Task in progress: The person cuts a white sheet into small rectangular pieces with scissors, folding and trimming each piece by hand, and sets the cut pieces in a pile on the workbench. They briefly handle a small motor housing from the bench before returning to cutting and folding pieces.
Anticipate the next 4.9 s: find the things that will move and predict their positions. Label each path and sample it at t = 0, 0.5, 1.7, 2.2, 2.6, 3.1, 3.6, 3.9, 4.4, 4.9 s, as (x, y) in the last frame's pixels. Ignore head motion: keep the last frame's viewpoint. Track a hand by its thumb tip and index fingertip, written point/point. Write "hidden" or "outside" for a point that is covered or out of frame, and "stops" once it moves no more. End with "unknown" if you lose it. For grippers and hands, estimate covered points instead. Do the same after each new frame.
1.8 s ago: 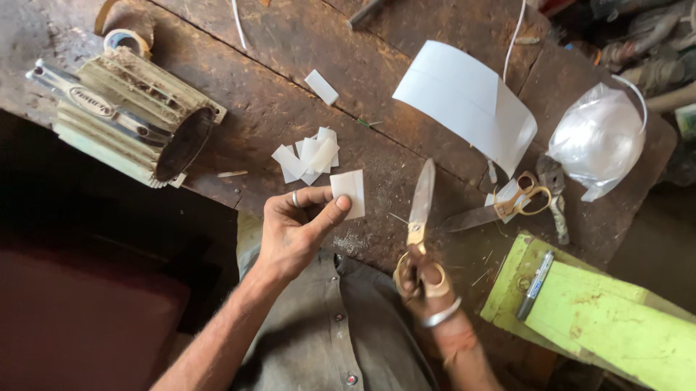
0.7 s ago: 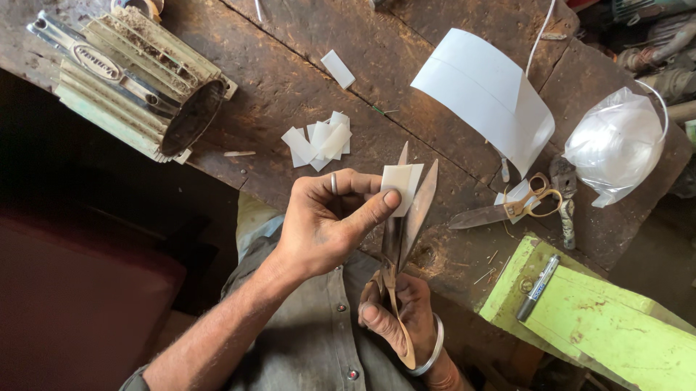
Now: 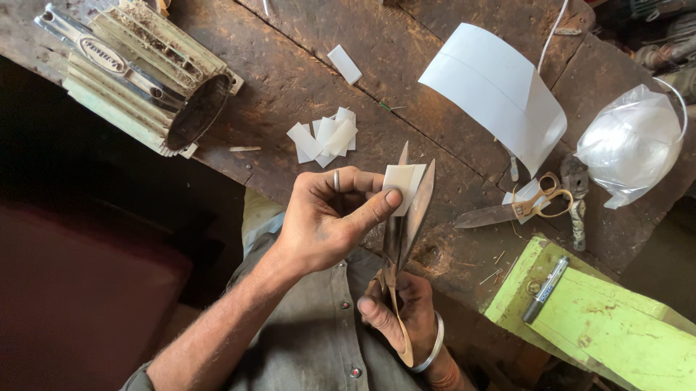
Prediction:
large brass-handled scissors: (393, 267) (391, 267) (388, 221) (444, 197) (444, 177) (443, 183) stops
small white sheet piece: (402, 189) (397, 188) (386, 169) (347, 165) (306, 127) (308, 186) (324, 177) (306, 204) (298, 229) (257, 224)
left hand: (392, 201)/(395, 194) (390, 198)/(392, 194) (385, 172)/(387, 173) (341, 172)/(345, 158) (325, 143)/(327, 118) (297, 190)/(300, 179) (298, 184)/(310, 180) (275, 187)/(294, 201) (279, 235)/(287, 223) (283, 213)/(285, 207)
right hand: (361, 301)/(373, 306) (357, 295)/(370, 304) (361, 249)/(366, 264) (423, 222)/(441, 235) (427, 198)/(439, 190) (317, 192)/(312, 176) (321, 184)/(317, 172) (299, 206)/(300, 196) (309, 244)/(313, 237) (313, 222)/(313, 214)

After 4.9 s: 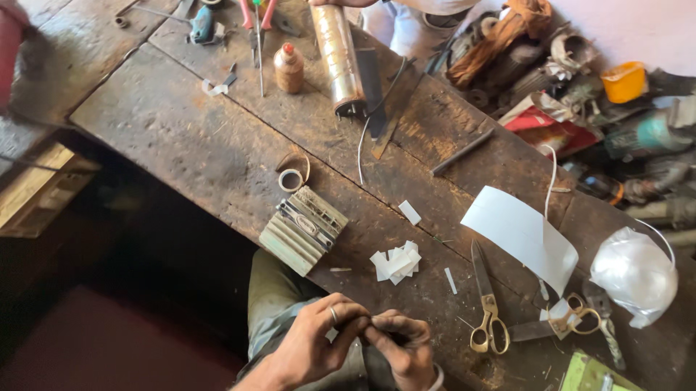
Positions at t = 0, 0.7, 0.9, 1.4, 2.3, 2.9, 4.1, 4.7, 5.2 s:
large brass-handled scissors: (488, 302) (488, 302) (488, 302) (488, 302) (488, 302) (488, 302) (488, 302) (482, 302) (497, 264)
small white sheet piece: (334, 333) (374, 333) (372, 342) (367, 368) (372, 367) (385, 353) (368, 274) (361, 278) (373, 261)
pile of white cut pieces: (396, 263) (396, 263) (396, 263) (396, 263) (396, 263) (396, 263) (422, 249) stops
left hand: (363, 324)/(366, 319) (365, 340)/(362, 333) (366, 351)/(368, 347) (365, 364)/(368, 357) (371, 348)/(369, 350) (384, 343)/(382, 344) (373, 296)/(380, 278) (373, 311)/(368, 301) (411, 331)/(380, 262)
right hand: (374, 334)/(374, 326) (369, 340)/(370, 334) (371, 350)/(373, 342) (378, 353)/(373, 357) (380, 344)/(374, 349) (395, 339)/(394, 341) (418, 244)/(420, 236) (491, 330)/(468, 307) (466, 252)/(459, 260)

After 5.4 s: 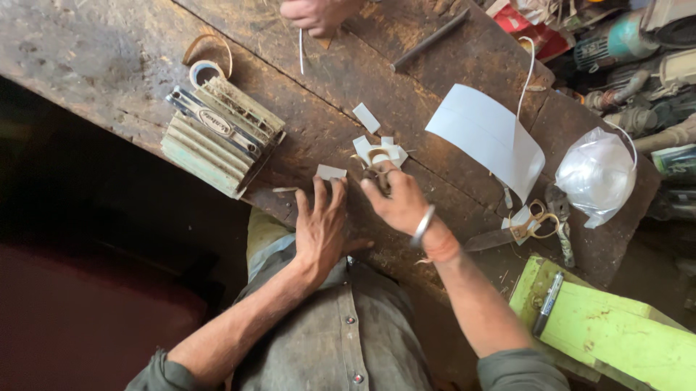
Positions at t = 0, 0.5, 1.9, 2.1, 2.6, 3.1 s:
large brass-handled scissors: (378, 174) (362, 176) (363, 166) (369, 166) (360, 170) (342, 183)
small white sheet piece: (332, 174) (331, 176) hidden hidden (344, 181) hidden
left hand: (377, 240)/(342, 167) (378, 250)/(345, 173) (374, 195)/(354, 142) (379, 197)/(349, 144) (376, 222)/(347, 169) (371, 236)/(347, 182)
right hand: (348, 166)/(357, 151) (343, 176)/(350, 165) (346, 142)/(354, 130) (353, 146)/(357, 134) (341, 164)/(350, 153) (337, 183)/(339, 169)

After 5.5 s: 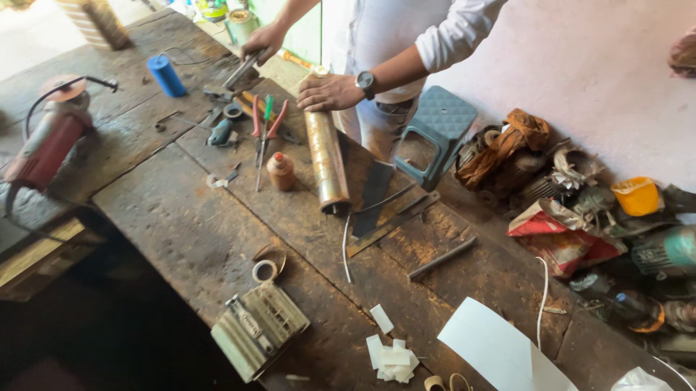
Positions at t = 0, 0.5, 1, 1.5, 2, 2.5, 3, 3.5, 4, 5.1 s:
large brass-handled scissors: (446, 384) (446, 384) (446, 384) (446, 384) (446, 384) (446, 384) (446, 384) (446, 384) outside outside
small white sheet piece: hidden hidden hidden outside outside outside outside outside (344, 378) (354, 374)

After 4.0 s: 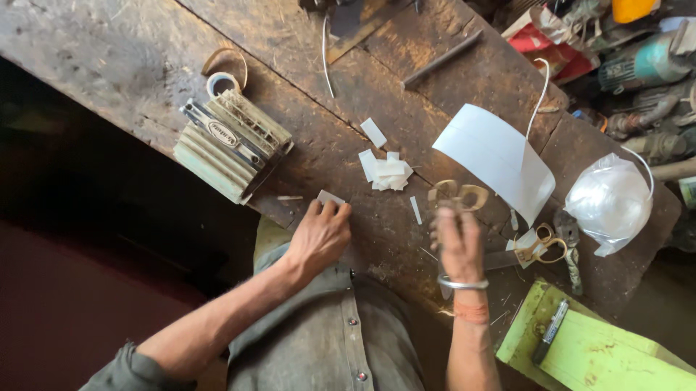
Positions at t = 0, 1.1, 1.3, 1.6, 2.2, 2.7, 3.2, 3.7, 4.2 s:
large brass-handled scissors: (456, 212) (356, 203) (355, 204) (368, 180) (387, 185) (357, 175) (343, 184) (357, 174) (448, 214)
small white sheet piece: (331, 200) (340, 195) (339, 196) (340, 189) (355, 189) (346, 179) (351, 178) (356, 177) (362, 178)
left hand: (343, 234)/(338, 228) (375, 257)/(356, 202) (375, 256)/(359, 202) (380, 248)/(352, 184) (381, 202)/(357, 153) (379, 230)/(355, 169) (379, 248)/(351, 181) (364, 205)/(356, 181) (371, 170)/(358, 151)
right hand: (439, 212)/(435, 208) (363, 216)/(359, 201) (366, 215)/(359, 194) (370, 179)/(370, 166) (377, 175)/(384, 168) (350, 170)/(362, 159) (353, 185)/(347, 169) (360, 166)/(357, 150) (437, 206)/(455, 189)

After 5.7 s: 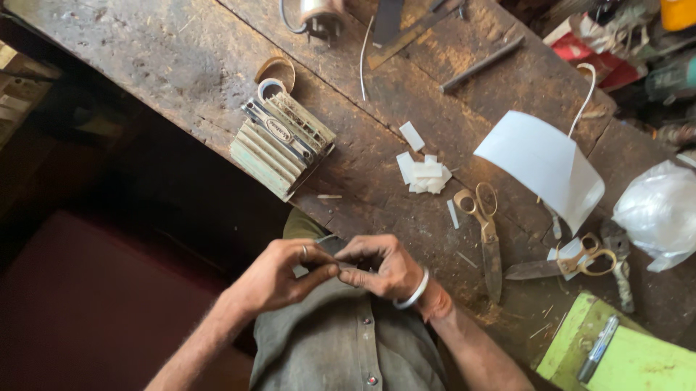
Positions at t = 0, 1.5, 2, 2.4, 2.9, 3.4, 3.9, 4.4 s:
finned motor housing: (282, 144) (281, 143) (280, 144) (281, 144) (281, 143) (282, 143) (282, 144) (301, 161)
left hand: (333, 273)/(332, 270) (297, 116)/(293, 112) (296, 112)/(295, 112) (296, 108)/(295, 107) (298, 106)/(297, 106) (299, 102)/(298, 102) (300, 97)/(300, 101) (316, 139)/(303, 137)
right hand: (342, 279)/(337, 265) (279, 152)/(286, 147) (284, 156)/(288, 147) (280, 156)/(288, 145) (280, 150)/(282, 138) (283, 144)/(287, 135) (284, 158)/(281, 145) (302, 158)/(304, 144)

